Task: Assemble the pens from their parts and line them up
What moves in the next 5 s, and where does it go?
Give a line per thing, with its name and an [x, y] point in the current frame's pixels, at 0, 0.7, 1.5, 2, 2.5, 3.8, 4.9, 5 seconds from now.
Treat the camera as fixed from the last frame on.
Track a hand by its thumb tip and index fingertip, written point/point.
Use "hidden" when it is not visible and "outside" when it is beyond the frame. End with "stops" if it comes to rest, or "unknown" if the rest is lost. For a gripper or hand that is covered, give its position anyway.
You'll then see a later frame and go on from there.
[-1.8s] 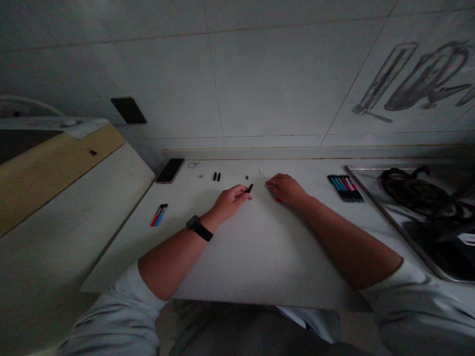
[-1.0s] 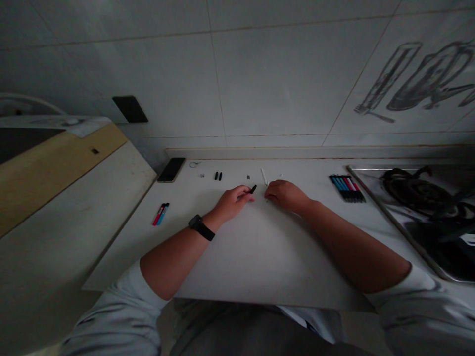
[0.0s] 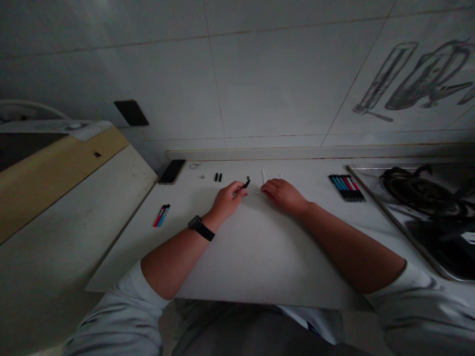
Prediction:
black pen grip section: [246, 184] [249, 188] [254, 195] [255, 194] [253, 191] [250, 189] [254, 194] [254, 195]
white ink refill: [258, 191] [267, 187] [268, 195] [268, 193] [264, 190] [262, 187] [262, 193] [262, 194]
left hand: [244, 191]/[245, 190] [245, 193]/[246, 190] [251, 198]/[252, 196] [251, 198]/[252, 197] [248, 195]/[249, 193] [245, 193]/[247, 191] [249, 197]/[250, 195] [250, 197]/[251, 197]
right hand: [265, 192]/[262, 193] [268, 188]/[262, 188] [263, 195]/[260, 196] [264, 193]/[260, 190] [267, 190]/[265, 190] [276, 188]/[276, 188] [273, 193]/[270, 192] [271, 194]/[270, 194]

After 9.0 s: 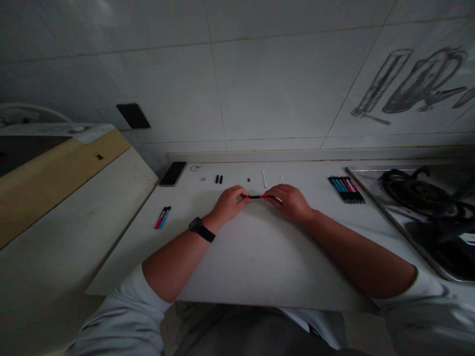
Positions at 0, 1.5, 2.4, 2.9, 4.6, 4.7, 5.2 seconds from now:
black pen grip section: [255, 197] [254, 197] [255, 196] [256, 194] [334, 165] [334, 166] [340, 168]
red pen barrel: [269, 197] [269, 195] [270, 195] [272, 193] [343, 150] [342, 152] [346, 154]
left hand: [251, 199]/[248, 199] [252, 199]/[251, 199] [251, 198]/[250, 202] [250, 197]/[250, 199] [252, 202]/[244, 211] stops
right hand: [267, 198]/[263, 198] [267, 197]/[264, 198] [269, 197]/[265, 197] [268, 197]/[268, 194] [345, 144]/[351, 137] stops

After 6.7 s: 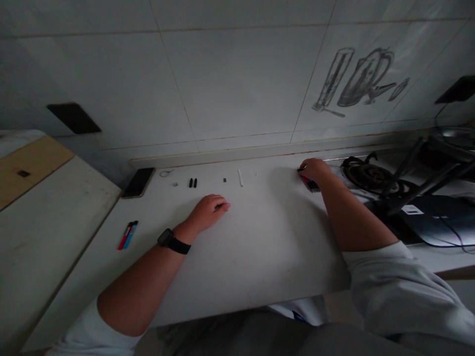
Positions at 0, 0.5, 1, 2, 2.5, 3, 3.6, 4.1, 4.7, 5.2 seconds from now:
blue pen barrel: [131, 235] [131, 235] [131, 235] [182, 222] [206, 216] [217, 212] [227, 202] [220, 196] [215, 193] [216, 193]
left hand: [229, 205]/[224, 212] [220, 198]/[230, 191] [205, 183]/[203, 177] unknown
right hand: [301, 174]/[301, 171] [290, 143]/[280, 147] [245, 187]/[245, 196] [243, 191]/[244, 197] [243, 192]/[244, 197] [243, 192]/[243, 198] [230, 204]/[227, 201] [266, 175]/[260, 169] [263, 178]/[261, 179] [263, 177]/[261, 176]

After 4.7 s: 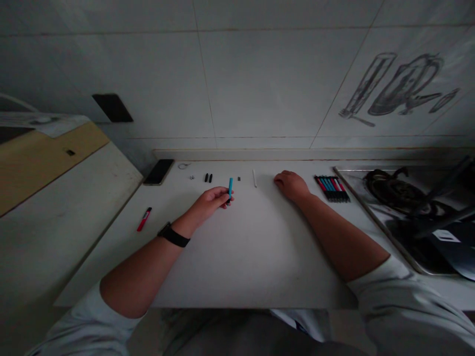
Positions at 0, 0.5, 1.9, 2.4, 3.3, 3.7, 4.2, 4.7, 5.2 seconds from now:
blue pen barrel: [230, 190] [232, 190] [241, 200] [258, 183] [281, 195] [279, 197] [283, 199] [288, 200] [288, 200]
left hand: [230, 196]/[232, 195] [231, 198]/[232, 196] [236, 210]/[238, 206] [233, 202]/[237, 199] [232, 205]/[235, 205] [232, 205]/[236, 206] [230, 203]/[233, 205] [189, 169]/[183, 161] [193, 180]/[192, 179]
right hand: [277, 181]/[275, 182] [278, 180]/[275, 179] [245, 203]/[245, 197] [263, 179]/[265, 176] [278, 199]/[275, 197] [277, 199]/[273, 197] [262, 186]/[259, 188] [249, 213]/[246, 216] [242, 209]/[238, 211]

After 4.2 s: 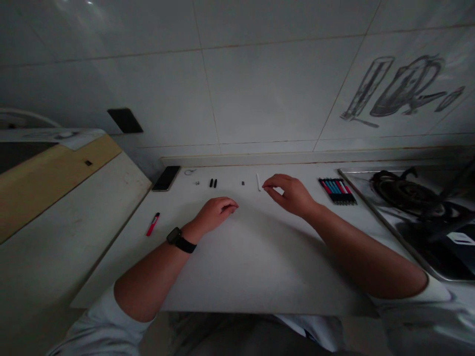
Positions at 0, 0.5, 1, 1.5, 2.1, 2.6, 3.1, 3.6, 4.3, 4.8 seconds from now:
black pen grip section: [215, 183] [215, 183] [215, 183] [215, 183] [217, 186] [241, 193] [254, 193] [250, 196] stops
silver pen tip cone: [198, 183] [198, 183] hidden hidden hidden hidden [246, 194] stops
left hand: [234, 207]/[237, 209] [194, 174]/[189, 167] [198, 185]/[197, 184] [196, 180]/[197, 180] [203, 178]/[202, 180] [217, 183]/[215, 183] [245, 195]/[243, 193] [244, 197]/[243, 196] stops
right hand: [265, 190]/[262, 192] [254, 217]/[251, 220] [247, 213]/[243, 215] [224, 190]/[217, 182] [221, 189]/[221, 189] [244, 194]/[242, 194] [258, 196]/[256, 193] [256, 199]/[254, 196] stops

